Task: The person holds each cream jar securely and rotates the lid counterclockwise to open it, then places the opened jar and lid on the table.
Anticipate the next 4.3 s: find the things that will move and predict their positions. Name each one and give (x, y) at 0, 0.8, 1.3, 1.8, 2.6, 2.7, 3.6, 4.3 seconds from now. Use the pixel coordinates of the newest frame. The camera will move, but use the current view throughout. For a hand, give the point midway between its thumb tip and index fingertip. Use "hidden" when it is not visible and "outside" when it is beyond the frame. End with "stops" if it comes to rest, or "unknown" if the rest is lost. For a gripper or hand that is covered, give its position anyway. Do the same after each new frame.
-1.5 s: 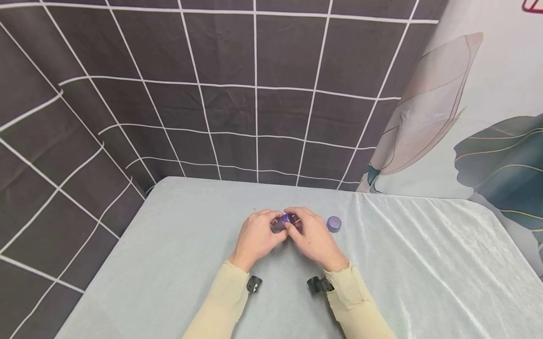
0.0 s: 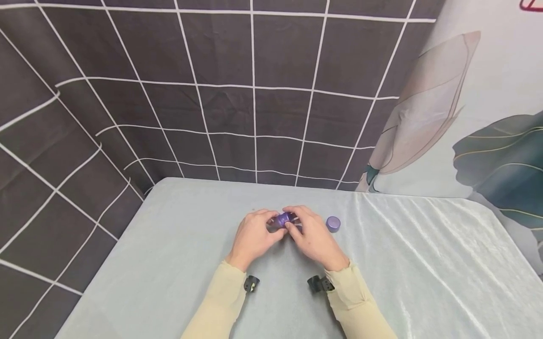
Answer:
small purple cream jar: (281, 220) (275, 216) (273, 217) (267, 216) (262, 220) stops
purple jar lid with white liner: (288, 218) (290, 216) (291, 215) (283, 217) (278, 221) stops
left hand: (286, 223) (281, 218) (277, 219) (272, 218) (267, 222) stops

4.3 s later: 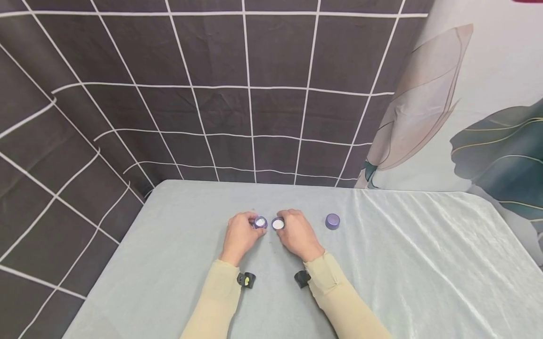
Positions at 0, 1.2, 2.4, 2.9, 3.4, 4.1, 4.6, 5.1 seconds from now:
left hand: (265, 224) (269, 216) (289, 225) (295, 228) (300, 230) stops
right hand: (282, 223) (298, 214) (304, 217) stops

